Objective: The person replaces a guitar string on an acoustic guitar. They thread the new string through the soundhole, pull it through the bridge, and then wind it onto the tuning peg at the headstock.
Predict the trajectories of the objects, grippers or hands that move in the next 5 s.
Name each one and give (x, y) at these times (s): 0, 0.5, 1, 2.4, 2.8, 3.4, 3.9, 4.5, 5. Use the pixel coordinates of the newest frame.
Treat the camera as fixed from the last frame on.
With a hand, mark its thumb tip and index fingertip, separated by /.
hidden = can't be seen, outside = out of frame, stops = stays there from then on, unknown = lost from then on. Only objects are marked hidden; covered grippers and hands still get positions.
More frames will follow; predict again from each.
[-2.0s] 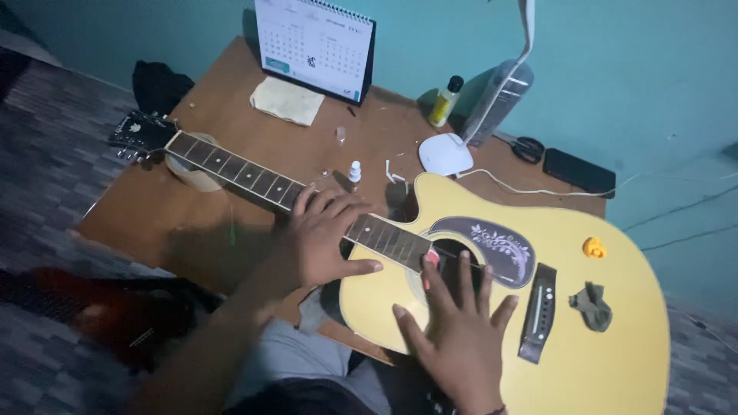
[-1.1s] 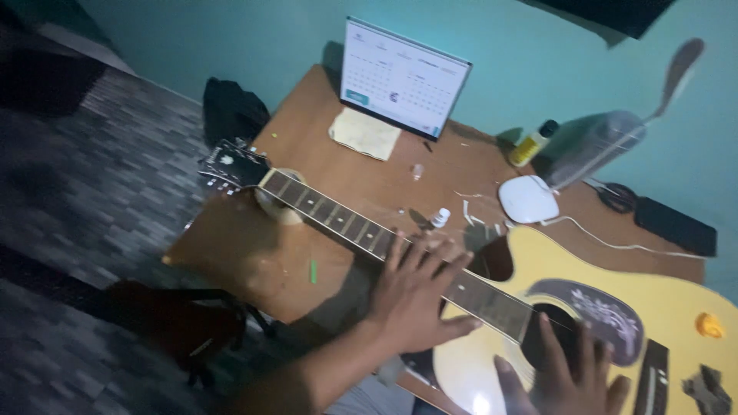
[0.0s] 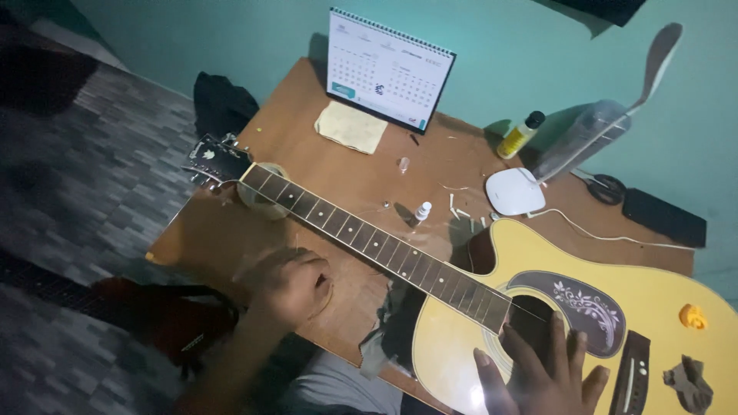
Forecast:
coiled thin metal guitar string: (312, 292) (321, 305) (425, 366) (332, 301) (328, 298) hidden hidden hidden hidden
left hand: (327, 281)/(327, 279) (343, 295)/(331, 301) (392, 349)/(382, 348) (308, 277)/(306, 277) (316, 258)/(315, 263) (390, 258)/(382, 240) (388, 154)/(386, 157) (435, 134)/(444, 136) (444, 146)/(447, 127)
right hand: (476, 349)/(500, 327) (479, 350)/(504, 332) (435, 381)/(451, 350) (471, 297)/(492, 272) (480, 300)/(483, 283) (464, 316)/(484, 286) (454, 316)/(478, 277) (447, 316)/(478, 277) (451, 322)/(477, 281)

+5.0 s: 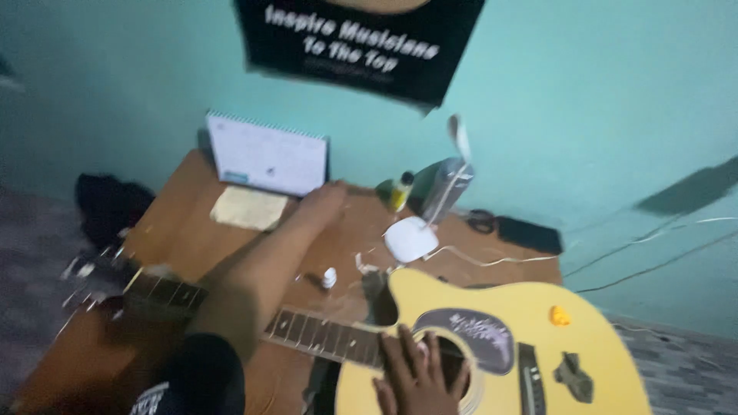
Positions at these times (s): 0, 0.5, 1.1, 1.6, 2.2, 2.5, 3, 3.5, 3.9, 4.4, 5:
coiled guitar string with pink ball end: hidden hidden (116, 414) outside outside outside outside (411, 407) (412, 414) outside outside
left hand: (343, 209)/(342, 192) (148, 339)/(101, 385) (148, 401)/(147, 407) outside (378, 399)/(385, 397) (381, 411)/(388, 401) outside (383, 413)/outside outside outside outside/(411, 394)
right hand: (375, 380)/(387, 333) (380, 380)/(385, 334) (373, 393)/(388, 349) outside outside/(423, 391) (420, 406)/(417, 375) (409, 414)/(407, 384) (470, 371)/(461, 364) (432, 410)/(420, 390) (433, 413)/(427, 413) (427, 406)/(425, 411)

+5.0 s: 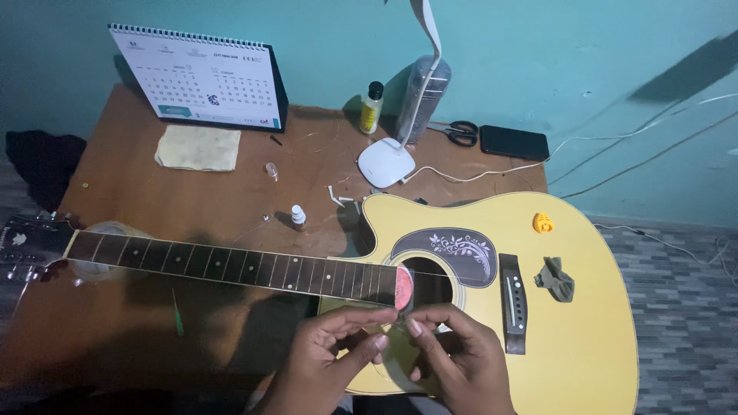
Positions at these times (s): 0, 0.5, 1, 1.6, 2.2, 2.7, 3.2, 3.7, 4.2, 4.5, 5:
left hand: (385, 342)/(393, 316) (381, 343)/(377, 291) (388, 348)/(376, 327) (387, 347)/(364, 354) (380, 349)/(355, 356) (375, 348)/(353, 356) (386, 343)/(390, 341) (380, 340)/(381, 351) (387, 354)/(385, 359) (372, 345)/(378, 355) (358, 319)/(369, 342)
right hand: (410, 325)/(409, 330) (416, 329)/(413, 337) (405, 352)/(394, 336) (420, 332)/(417, 314) (418, 346)/(421, 313) (423, 362)/(434, 322) (416, 340)/(434, 338) (407, 342)/(412, 319) (395, 335)/(389, 333) (414, 314)/(408, 323) (440, 329)/(442, 336)

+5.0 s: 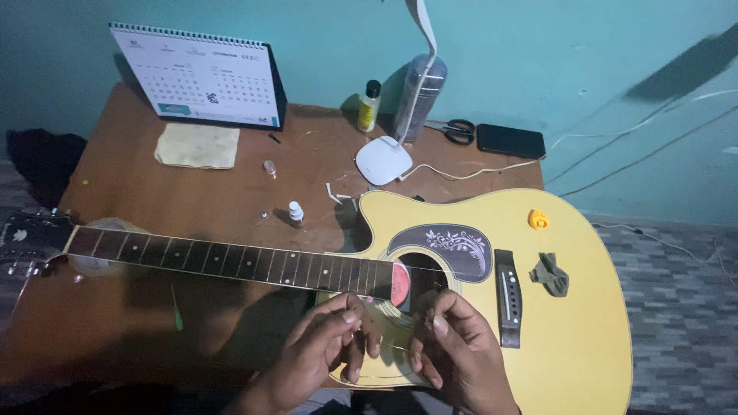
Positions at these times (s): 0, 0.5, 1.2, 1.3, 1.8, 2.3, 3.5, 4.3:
coiled guitar string with pink ball end: (394, 341) (395, 344) (395, 348) (394, 349) (394, 351) (390, 359) (388, 331) (387, 331)
left hand: (354, 310)/(366, 332) (359, 327)/(352, 335) (358, 319)/(349, 338) (356, 319)/(348, 338) (361, 319)/(355, 343) (369, 317)/(367, 341) (384, 326)/(372, 337) (377, 330)/(368, 340)
right hand: (435, 319)/(437, 328) (436, 312)/(437, 318) (442, 310)/(448, 313) (435, 320)/(453, 319) (422, 337)/(452, 328) (406, 350)/(423, 350) (406, 325)/(419, 331) (406, 318)/(408, 316)

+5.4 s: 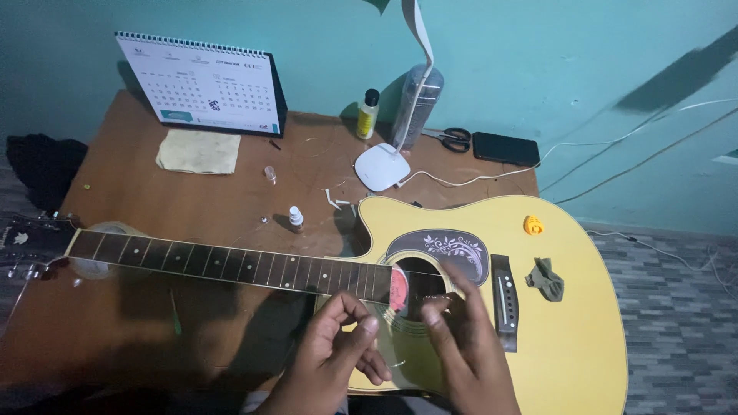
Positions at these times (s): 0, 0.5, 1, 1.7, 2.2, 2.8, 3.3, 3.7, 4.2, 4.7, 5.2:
coiled guitar string with pink ball end: (399, 337) (390, 343) (381, 366) (396, 353) (391, 360) (386, 372) (388, 366) (376, 363) (369, 363) (398, 348) (394, 344)
left hand: (376, 321)/(370, 328) (376, 329)/(369, 340) (382, 405)/(380, 402) (376, 346)/(385, 360) (383, 351)/(394, 366) outside (406, 374)/(396, 379) (381, 359)/(388, 412) (384, 369)/(416, 362) (338, 317)/(385, 327) (367, 321)/(369, 305)
right hand: (428, 312)/(440, 262) (410, 341)/(405, 338) (388, 359)/(385, 353) (410, 341)/(409, 336) (409, 338)/(408, 347) (397, 359)/(398, 360) (396, 352)/(398, 361) (389, 346)/(389, 353) (399, 351)/(391, 351) (419, 323)/(417, 326) (421, 324)/(418, 327)

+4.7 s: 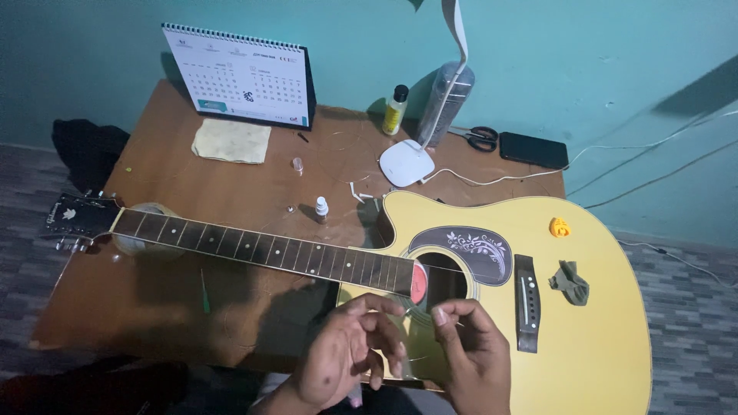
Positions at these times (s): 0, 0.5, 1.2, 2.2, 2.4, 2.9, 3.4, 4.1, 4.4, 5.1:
coiled guitar string with pink ball end: (415, 337) (411, 333) (414, 323) (402, 329) (404, 330) (405, 336) (392, 326) (381, 324) (384, 326) (381, 336)
left hand: (359, 302)/(404, 315) (386, 308)/(388, 294) (392, 319)/(396, 314) (396, 327)/(393, 321) (399, 335)/(395, 329) (393, 357)/(366, 302) (369, 297)/(363, 328) (360, 284)/(370, 301) (372, 293)/(366, 320) (359, 297)/(360, 318)
right hand: (437, 314)/(434, 318) (439, 314)/(436, 318) (436, 311)/(431, 309) (417, 318)/(411, 320) (417, 319)/(412, 319) (423, 313)/(418, 316) (412, 338)/(416, 338) (391, 347)/(399, 354) (390, 348)/(399, 354) (399, 369)/(400, 360)

